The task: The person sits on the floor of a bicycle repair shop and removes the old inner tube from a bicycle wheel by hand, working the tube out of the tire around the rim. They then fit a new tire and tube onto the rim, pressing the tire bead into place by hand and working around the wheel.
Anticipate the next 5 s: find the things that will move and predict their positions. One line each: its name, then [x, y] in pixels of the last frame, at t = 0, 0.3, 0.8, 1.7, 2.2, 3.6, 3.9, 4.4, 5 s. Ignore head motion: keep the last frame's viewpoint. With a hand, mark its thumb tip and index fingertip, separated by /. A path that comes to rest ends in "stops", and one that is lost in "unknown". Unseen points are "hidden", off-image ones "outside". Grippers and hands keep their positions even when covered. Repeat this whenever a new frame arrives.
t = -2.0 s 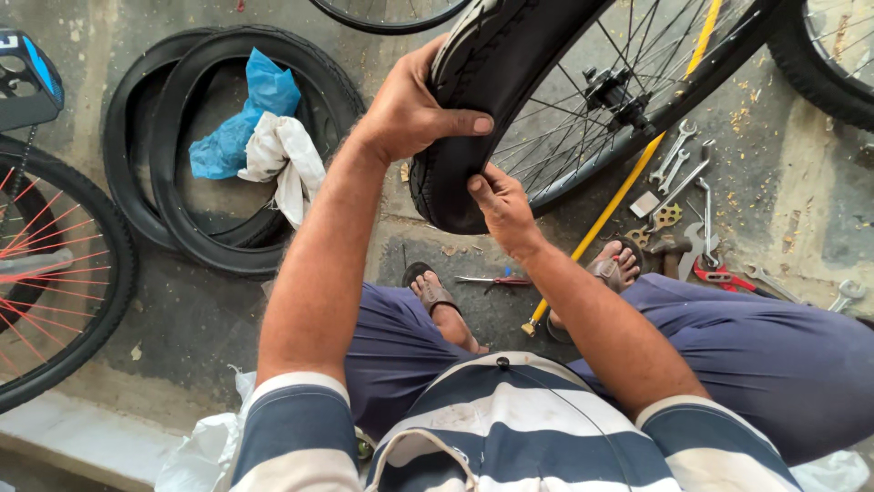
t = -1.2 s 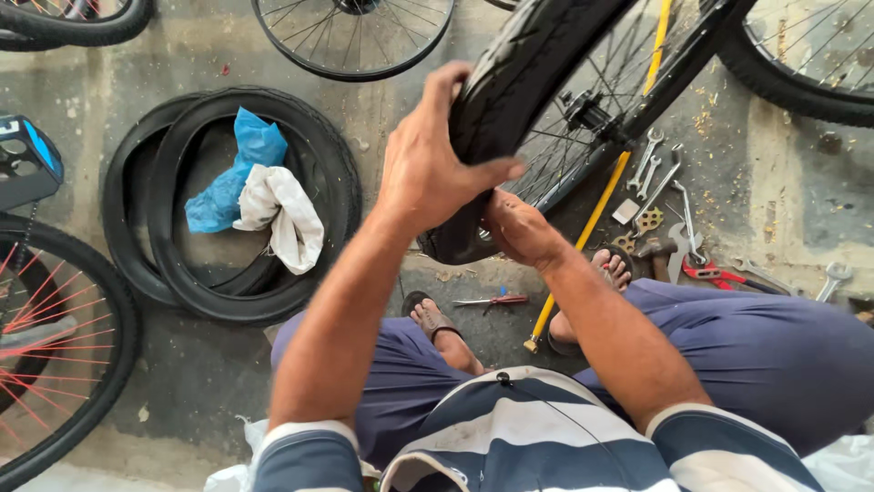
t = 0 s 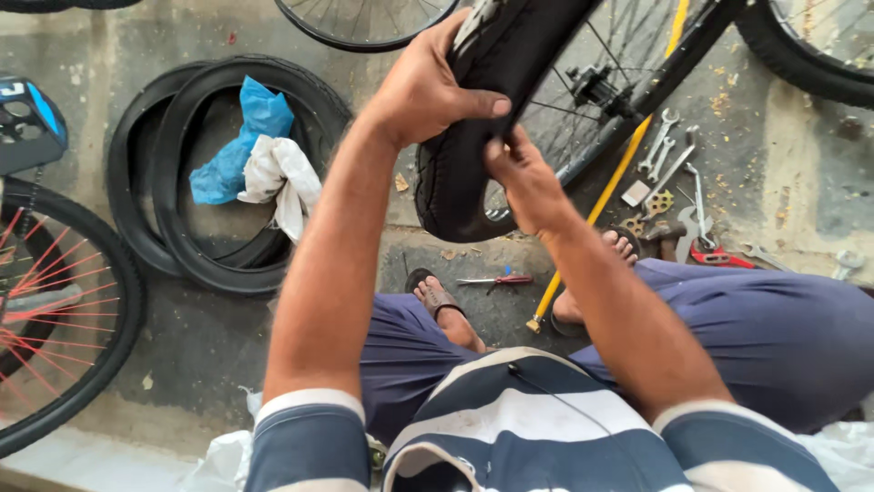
spoked bicycle wheel with black tire: [580, 85] [579, 100] [586, 98] [590, 90] [563, 151] [540, 164] [532, 160] [542, 157] [446, 241]
left hand: [510, 111]/[510, 29] [523, 133]/[522, 46] [557, 105]/[544, 60] [505, 105]/[452, 20] [531, 216]/[452, 125] [453, 217]/[407, 159] [477, 231]/[434, 184] [525, 211]/[480, 165] [424, 237]/[376, 206]
right hand: [490, 140]/[480, 119] [496, 154]/[490, 143] [500, 214]/[514, 169] [554, 143]/[575, 110] [621, 119]/[643, 104] [572, 162]/[578, 161] [498, 235]/[498, 228] [506, 228]/[509, 231] [449, 253]/[446, 252]

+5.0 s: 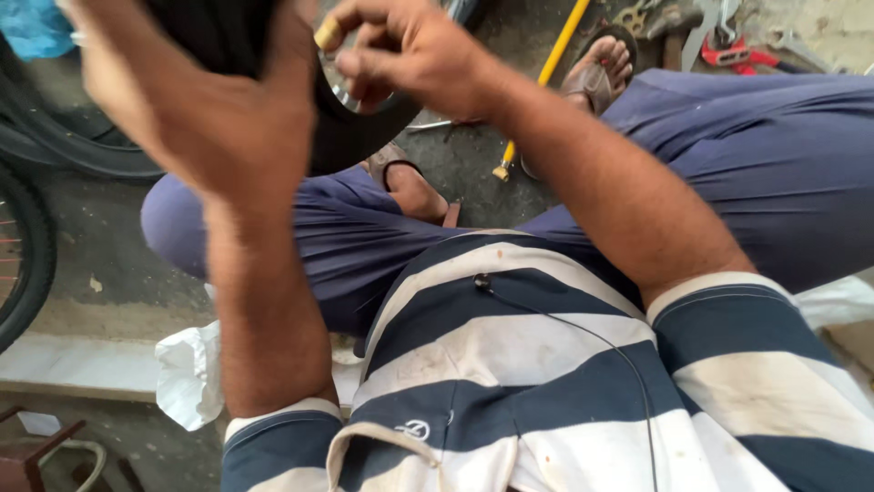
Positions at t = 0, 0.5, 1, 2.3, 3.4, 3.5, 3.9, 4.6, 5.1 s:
spoked bicycle wheel with black tire: [328, 41] outside outside outside outside outside outside outside outside
yellow air hose: [557, 55] [558, 64] outside outside outside outside outside outside outside
left hand: [277, 31]/outside outside outside [356, 111]/[313, 25] [360, 102]/[321, 27] [359, 102]/[319, 24] [364, 103]/[322, 19] [368, 109]/[324, 30] [373, 117]/[325, 38]
right hand: [347, 65]/[346, 67] [502, 167]/[503, 163] [436, 168]/[426, 136] outside/[379, 37] outside/[374, 40] outside/[375, 40] outside/[377, 40] outside/[382, 47] [387, 13]/[384, 40]

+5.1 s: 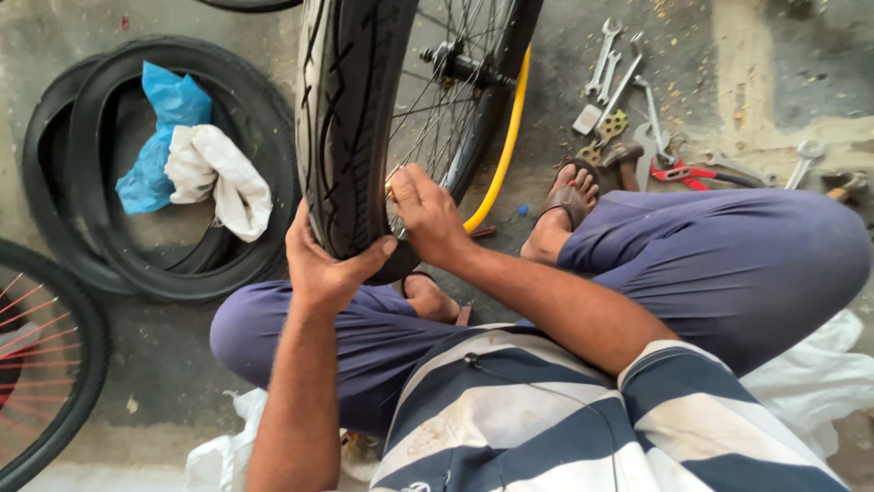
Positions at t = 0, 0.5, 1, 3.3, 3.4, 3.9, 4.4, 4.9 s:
spoked bicycle wheel with black tire: [430, 71] [419, 74] [429, 66] hidden hidden [396, 64] [393, 52] [400, 23]
yellow air hose: [509, 144] [505, 138] [503, 131] [503, 123] stops
small clear plastic bag of parts: hidden hidden hidden [764, 248] [711, 236] [697, 263] stops
right hand: [402, 173]/[400, 190] [406, 165]/[402, 187] [406, 159]/[405, 184] [684, 221]/[702, 214] [654, 246]/[665, 241] [650, 184]/[654, 192] [739, 75]/[736, 82] [379, 146]/[374, 130]

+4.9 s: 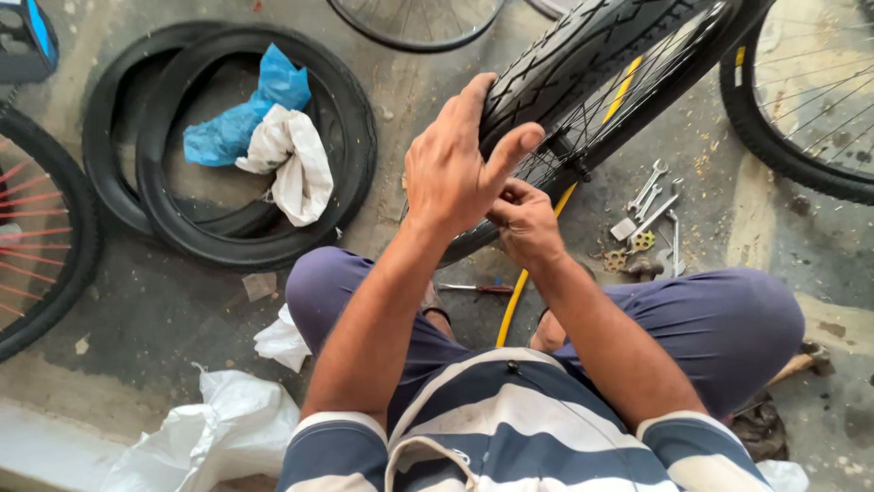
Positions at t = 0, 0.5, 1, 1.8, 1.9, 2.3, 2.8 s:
spoked bicycle wheel with black tire: [574, 116] [588, 93] [593, 105] [612, 119] [610, 126] [609, 130] [617, 131]
left hand: [535, 134]/[483, 77] [544, 145]/[484, 80] [554, 145]/[493, 78] [568, 163]/[514, 86] [568, 166]/[514, 90] [568, 167]/[512, 92] [541, 155]/[514, 69]
right hand: [486, 196]/[486, 182] [483, 187]/[477, 160] [482, 193]/[482, 195] [481, 208]/[479, 224] stops

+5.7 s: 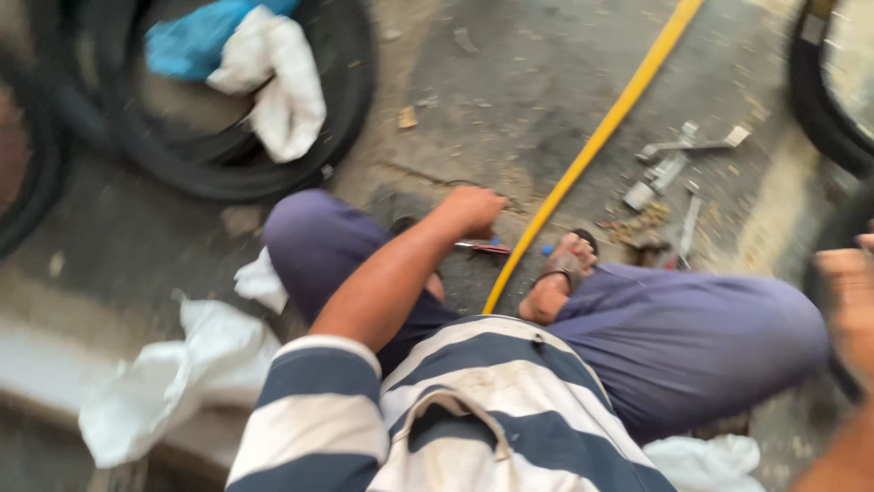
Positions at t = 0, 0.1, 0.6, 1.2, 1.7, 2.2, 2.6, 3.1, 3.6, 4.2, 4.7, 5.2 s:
spoked bicycle wheel with black tire: [844, 260] [842, 261] [836, 269] [830, 276] stops
loose black bicycle tire: [235, 68] [235, 68] [235, 68] [169, 34] outside [424, 87] [440, 77] [527, 141] [620, 158] [449, 171] [435, 133] [473, 79]
left hand: [489, 238]/[495, 213] [501, 218]/[505, 186] [243, 161]/[250, 185] [184, 150]/[197, 162] outside outside [547, 118]/[464, 40] [579, 314]/[515, 228] [628, 103]/[614, 35] [427, 232]/[455, 181] [411, 203]/[438, 144] [403, 135]/[437, 40]
right hand: [771, 249]/[830, 221] [682, 226]/[716, 193] [617, 248]/[630, 205] [618, 244]/[635, 210] [622, 227]/[635, 191] [454, 239]/[479, 192] [606, 138]/[601, 136] [577, 95]/[549, 29] outside [449, 294]/[461, 221] [502, 258]/[475, 214] [490, 162]/[495, 142]

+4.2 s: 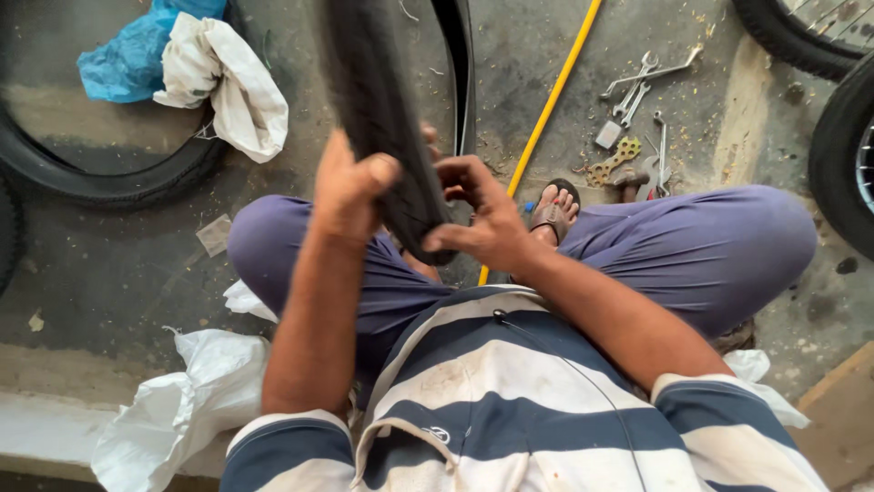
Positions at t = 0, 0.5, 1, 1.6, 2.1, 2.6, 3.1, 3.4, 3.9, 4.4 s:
loose black bicycle tire: [403, 109] [386, 99] [410, 55] [450, 81] [403, 62] [443, 61] [446, 24] [454, 16] [407, 27] [468, 50]
left hand: [393, 176]/[415, 128] [373, 153]/[391, 95] [346, 73]/outside [352, 69]/outside [302, 77]/outside [292, 57]/outside [306, 82]/[355, 26] [303, 39]/[363, 7] [346, 84]/outside [453, 93]/outside
right hand: [434, 249]/[431, 176] [483, 216]/[448, 177] [453, 126]/[454, 105] [477, 157]/[476, 144] [428, 171]/[410, 148] [437, 102]/[417, 70] [488, 26]/outside outside [420, 195]/[411, 190] [435, 216]/[425, 196]

